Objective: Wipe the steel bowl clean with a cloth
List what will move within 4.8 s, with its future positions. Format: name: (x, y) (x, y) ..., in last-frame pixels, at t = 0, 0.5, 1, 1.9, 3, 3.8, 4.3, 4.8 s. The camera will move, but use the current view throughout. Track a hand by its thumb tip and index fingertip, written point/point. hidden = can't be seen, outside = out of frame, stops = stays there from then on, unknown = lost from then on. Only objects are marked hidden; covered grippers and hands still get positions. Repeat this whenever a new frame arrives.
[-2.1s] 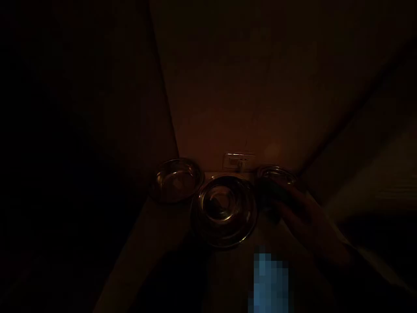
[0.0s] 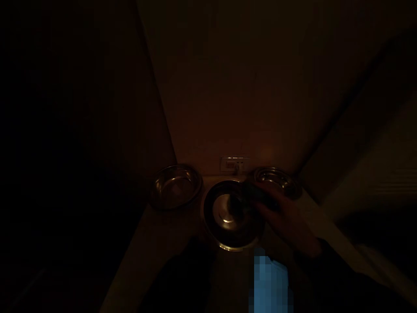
dark blue-green cloth: (246, 198) (261, 214) (242, 196) (227, 219) (231, 220) (234, 195) (220, 209) (227, 224)
right hand: (254, 200)/(249, 183) (265, 206)/(259, 194) (243, 199)/(235, 186) (231, 228)/(212, 230) (235, 225)/(219, 225) (238, 203)/(225, 191) (230, 210)/(212, 202) (237, 227)/(213, 230)

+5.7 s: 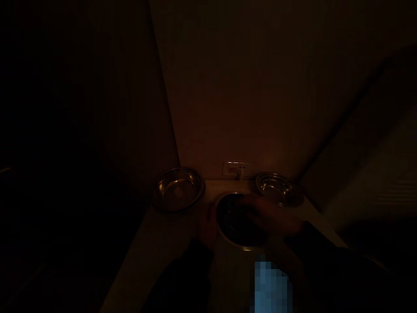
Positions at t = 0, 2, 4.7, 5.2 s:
dark blue-green cloth: (242, 211) hidden (264, 171) (268, 177)
left hand: (214, 204)/(222, 203) (211, 203)/(216, 198) (239, 165)/(242, 166) (256, 170)/(252, 169)

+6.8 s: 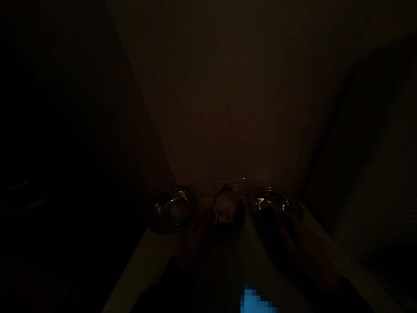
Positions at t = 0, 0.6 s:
dark blue-green cloth: (271, 230) (252, 225)
left hand: (212, 209)/(219, 209) (211, 223)/(218, 220)
right hand: (280, 221)/(274, 212) (259, 218)/(255, 202)

